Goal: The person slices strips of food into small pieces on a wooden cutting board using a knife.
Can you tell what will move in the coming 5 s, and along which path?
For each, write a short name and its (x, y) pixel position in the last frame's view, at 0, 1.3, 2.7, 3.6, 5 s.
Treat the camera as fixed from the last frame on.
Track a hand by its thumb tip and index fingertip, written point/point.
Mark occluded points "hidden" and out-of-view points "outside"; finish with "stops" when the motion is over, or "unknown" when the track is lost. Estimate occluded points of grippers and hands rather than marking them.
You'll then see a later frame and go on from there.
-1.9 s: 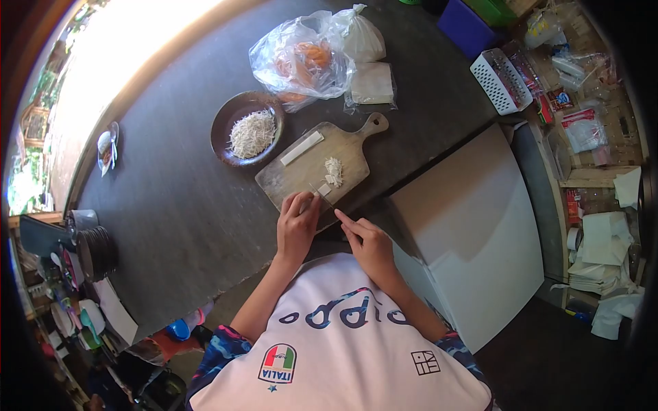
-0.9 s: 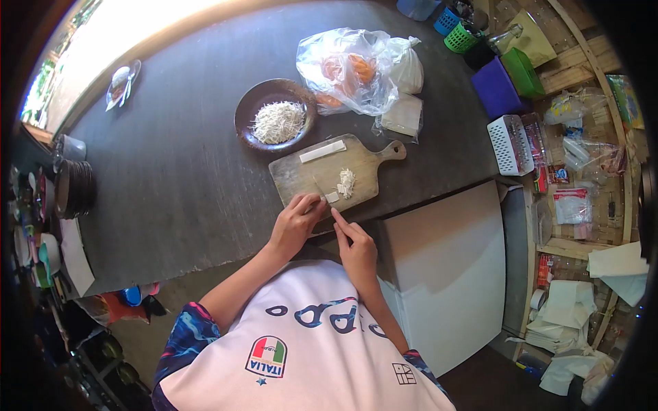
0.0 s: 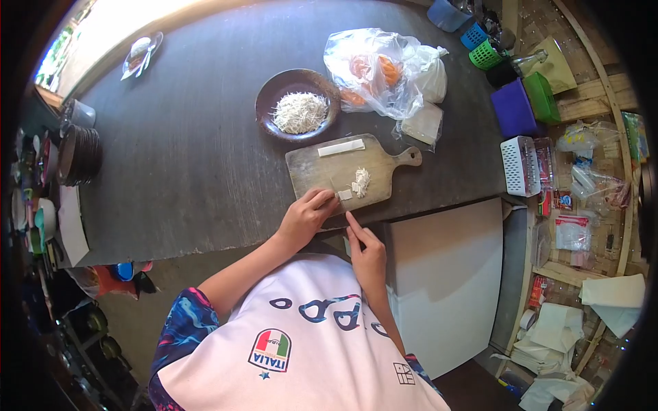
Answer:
knife with dark handle: (343, 207) (344, 212) (339, 202) (339, 208) (344, 221)
right hand: (348, 230)/(347, 212) (347, 235)/(347, 217) (343, 227)/(343, 207) (343, 233)/(344, 213) (351, 236)/(352, 239)

